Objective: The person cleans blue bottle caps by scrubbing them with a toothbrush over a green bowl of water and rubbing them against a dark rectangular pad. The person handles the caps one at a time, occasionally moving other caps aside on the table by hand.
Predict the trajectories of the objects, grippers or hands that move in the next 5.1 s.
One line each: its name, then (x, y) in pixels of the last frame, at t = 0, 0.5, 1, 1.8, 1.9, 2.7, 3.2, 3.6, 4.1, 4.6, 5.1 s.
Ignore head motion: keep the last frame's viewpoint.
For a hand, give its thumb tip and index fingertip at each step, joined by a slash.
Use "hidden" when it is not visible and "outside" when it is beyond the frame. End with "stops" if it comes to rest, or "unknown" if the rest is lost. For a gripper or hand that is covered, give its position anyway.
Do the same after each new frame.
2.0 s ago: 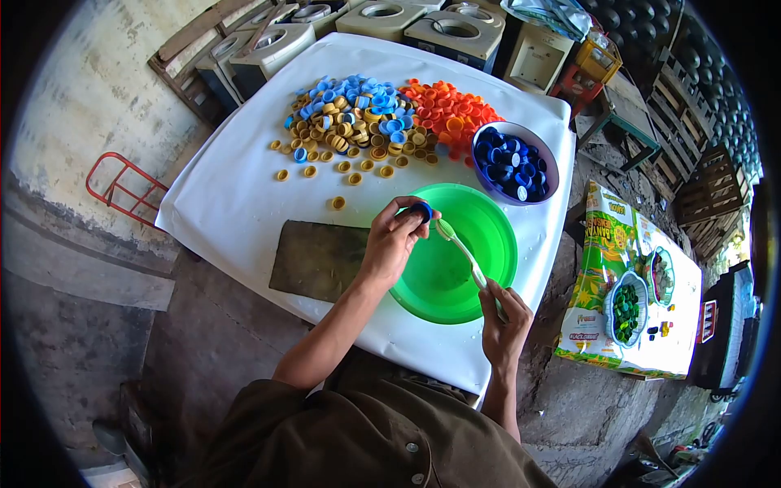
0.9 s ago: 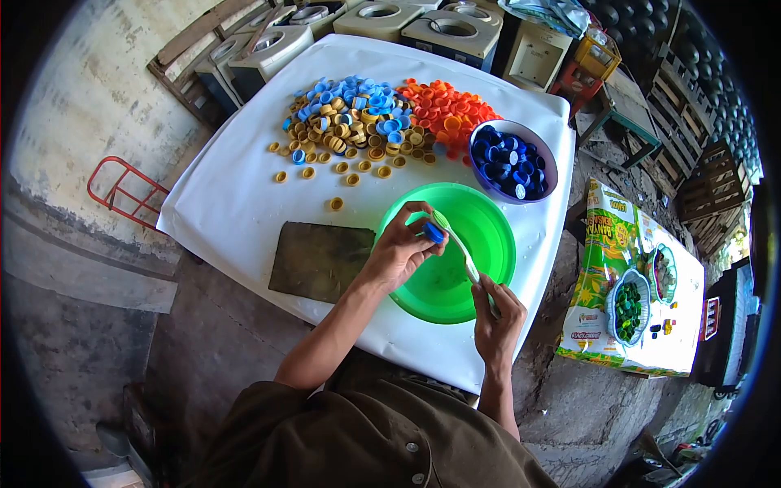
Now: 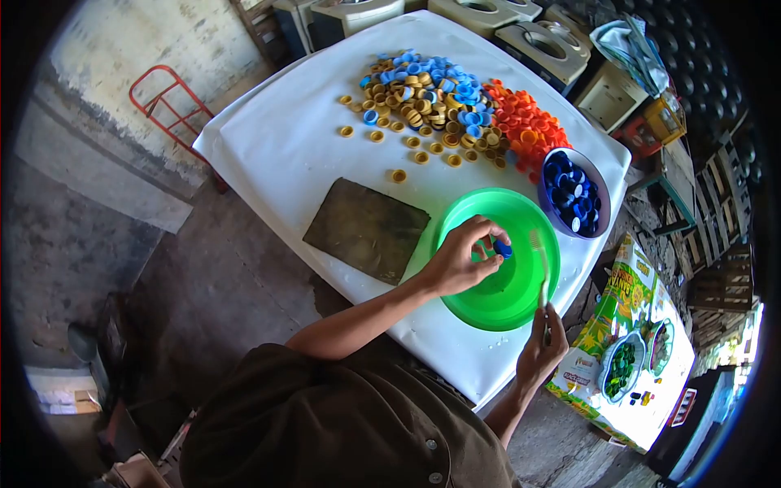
green and white toothbrush: (544, 278) (539, 277) (532, 276) (524, 275) (523, 273) (524, 278) (525, 275) (525, 276) (516, 290) (523, 302) (526, 304)
dark blue bottle cap: (502, 249) (434, 245) (378, 241) (356, 204) (357, 204) (369, 244) (358, 236) (345, 228) (522, 186) stops
left hand: (498, 260)/(507, 241) (386, 260)/(398, 251) (384, 235)/(388, 227) (358, 210)/(355, 190) (362, 213)/(360, 192) (379, 250)/(376, 237) (359, 241)/(360, 221) (347, 231)/(345, 214) (521, 198)/(535, 179) (557, 204)/(569, 185) (465, 223)/(469, 204)
right hand: (541, 313)/(544, 303) (539, 311)/(542, 303) (534, 311)/(538, 303) (527, 308)/(532, 301) (527, 306)/(531, 299) (527, 308)/(531, 301) (528, 307)/(531, 300) (527, 308)/(530, 301) (521, 317)/(525, 310) (525, 331)/(530, 324) (530, 328)/(536, 322)

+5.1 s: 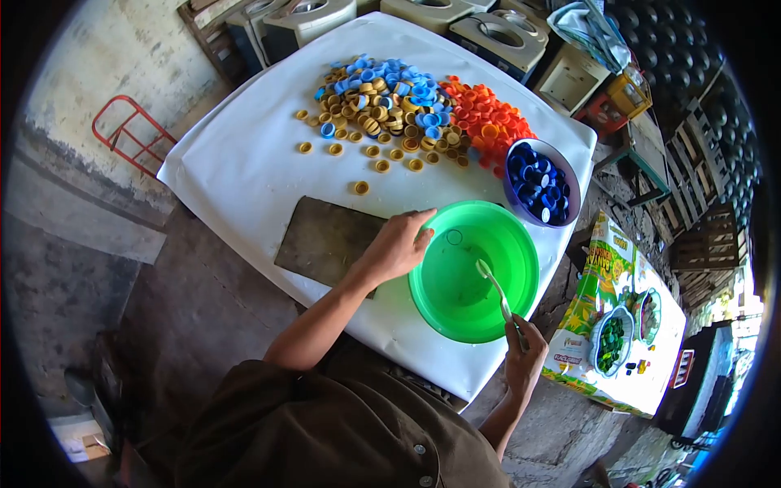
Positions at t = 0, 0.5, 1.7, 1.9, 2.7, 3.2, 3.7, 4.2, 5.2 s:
green and white toothbrush: (503, 300) (519, 305) (493, 335) (495, 322) (485, 319) (502, 290) (503, 284) (508, 293) (512, 289)
dark blue bottle cap: (480, 188) (477, 188) (476, 186) (477, 199) (480, 254) (489, 233) (491, 229) (500, 241) (505, 267)
left hand: (431, 230)/(433, 209) (400, 256)/(409, 239) (471, 198)/(475, 188) (460, 267)/(481, 254) (473, 264)/(495, 248) (486, 250)/(496, 224) (479, 216)/(492, 207) (487, 245)/(504, 232) (499, 261)/(512, 252)
right hand: (510, 324)/(515, 316) (521, 331)/(524, 325) (477, 363)/(484, 362) (487, 347)/(495, 347) (489, 335)/(495, 330) (503, 321)/(509, 310) (503, 313)/(514, 300) (511, 322)/(518, 310) (510, 318)/(517, 306)

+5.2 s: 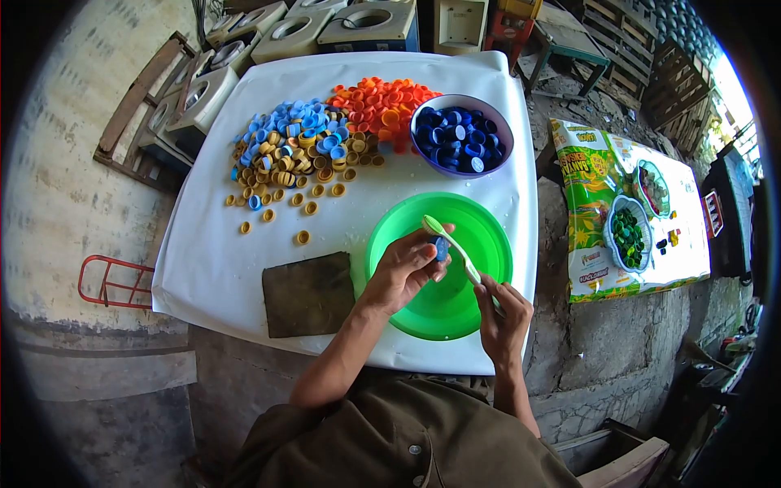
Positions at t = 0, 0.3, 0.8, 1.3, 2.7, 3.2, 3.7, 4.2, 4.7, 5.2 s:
green and white toothbrush: (466, 260) (472, 258) (464, 261) (493, 253) (494, 235) (490, 239) (483, 239) (483, 242) (489, 252) (474, 265)
dark blue bottle cap: (439, 248) (431, 239) (423, 222) (415, 230) (302, 308) (284, 302) (279, 289) (315, 311) (342, 229) hidden
left hand: (427, 247)/(445, 226) (412, 229)/(436, 217) (412, 232)/(419, 208) (410, 246)/(406, 218) (307, 303)/(292, 294) (276, 291)/(270, 290) (287, 295)/(272, 283) (324, 312)/(312, 303) (350, 236)/(331, 220) (453, 126)/(444, 114)
right hand: (479, 289)/(480, 274) (485, 289)/(485, 274) (482, 290)/(482, 275) (502, 286)/(501, 275) (514, 268)/(514, 260) (511, 270)/(512, 263) (503, 268)/(505, 262) (502, 270)/(503, 262) (506, 279)/(508, 270) (492, 293)/(496, 284)

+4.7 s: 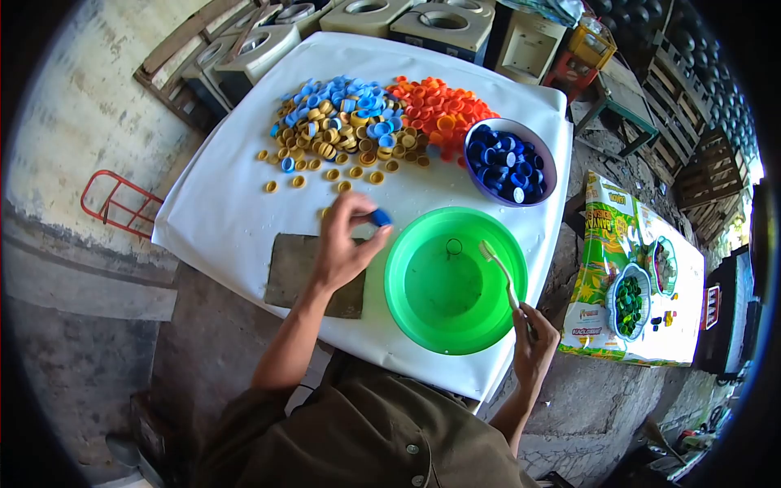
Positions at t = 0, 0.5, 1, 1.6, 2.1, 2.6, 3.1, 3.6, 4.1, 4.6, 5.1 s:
green and white toothbrush: (509, 282) (492, 290) (517, 281) (511, 287) (492, 294) (491, 296) (484, 279) (489, 274) (481, 280) (483, 280) (486, 273)
dark blue bottle cap: hidden hidden hidden (325, 170) (422, 246) (443, 266) (447, 235) (456, 239) (448, 229) (444, 233) (468, 261)
left hand: (385, 228)/(372, 207) (507, 151)/(503, 138) (329, 162)/(316, 161) (330, 178)/(322, 159) (423, 263)/(428, 237) (438, 279)/(449, 260) (445, 250)/(453, 227) (440, 236)/(458, 220) (436, 229)/(455, 216) (448, 241)/(460, 216) (466, 272)/(478, 242)
right hand: (517, 313)/(521, 304) (502, 321)/(506, 314) (529, 314)/(529, 307) (520, 318)/(522, 310) (503, 319)/(507, 312) (503, 318)/(507, 308) (497, 312)/(501, 299) stops

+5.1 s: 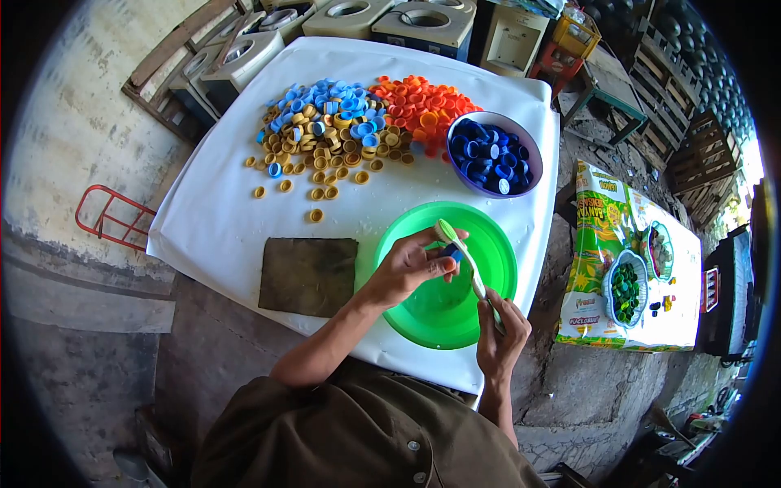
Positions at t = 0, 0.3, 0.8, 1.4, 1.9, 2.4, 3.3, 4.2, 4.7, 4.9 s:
green and white toothbrush: (472, 265) (476, 267) (474, 272) (518, 258) (498, 256) (493, 266) (476, 264) stops
dark blue bottle cap: (453, 254) (442, 245) (435, 234) (444, 274) hidden hidden (307, 259) (288, 267) (298, 275) (297, 278)
left hand: (451, 264)/(462, 234) (429, 235)/(451, 229) (422, 234)/(424, 235) (448, 290)/(449, 266) (450, 296)/(445, 282) (341, 291)/(344, 278) (312, 265)/(303, 251) (295, 269)/(287, 254) (306, 278)/(293, 274) (303, 280)/(293, 270)
right hand: (484, 305)/(486, 288) (486, 306)/(489, 291) (485, 311)/(488, 294) (521, 304)/(523, 293) (512, 296)/(515, 285) (512, 296)/(513, 286) (499, 292)/(499, 284) stops

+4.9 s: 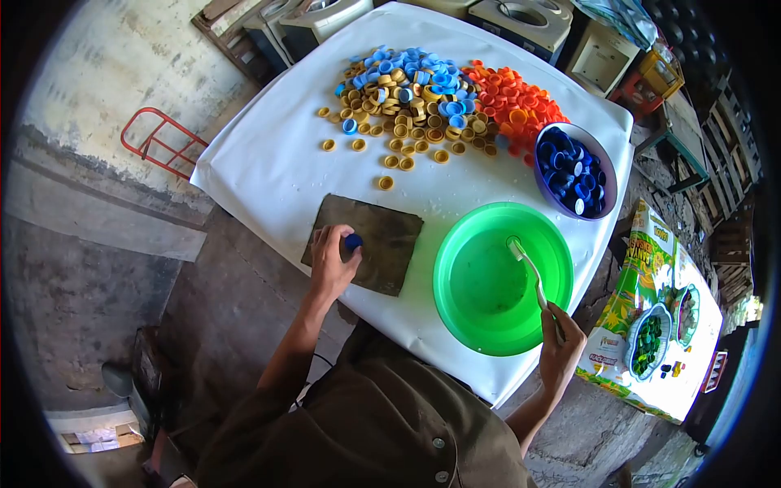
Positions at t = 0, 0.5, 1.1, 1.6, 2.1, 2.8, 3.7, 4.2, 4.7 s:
green and white toothbrush: (538, 281) (538, 281) (524, 299) (547, 296) (539, 288) hidden (540, 285) (539, 285) (533, 291)
blue bottle cap: hidden hidden hidden hidden hidden (411, 120) (399, 112) (385, 129) (369, 148)
left hand: (357, 246)/(350, 233) (356, 242)/(357, 226) (589, 186)/(602, 174) (410, 124)/(412, 110) (468, 132)/(472, 115) (409, 126)/(410, 116) (398, 117)/(388, 115) (382, 136)/(367, 118) (378, 153)/(371, 122)
right hand: (546, 313)/(550, 304) (546, 313)/(551, 305) (529, 329)/(535, 321) (553, 329)/(557, 320) (545, 322)/(549, 312) unknown

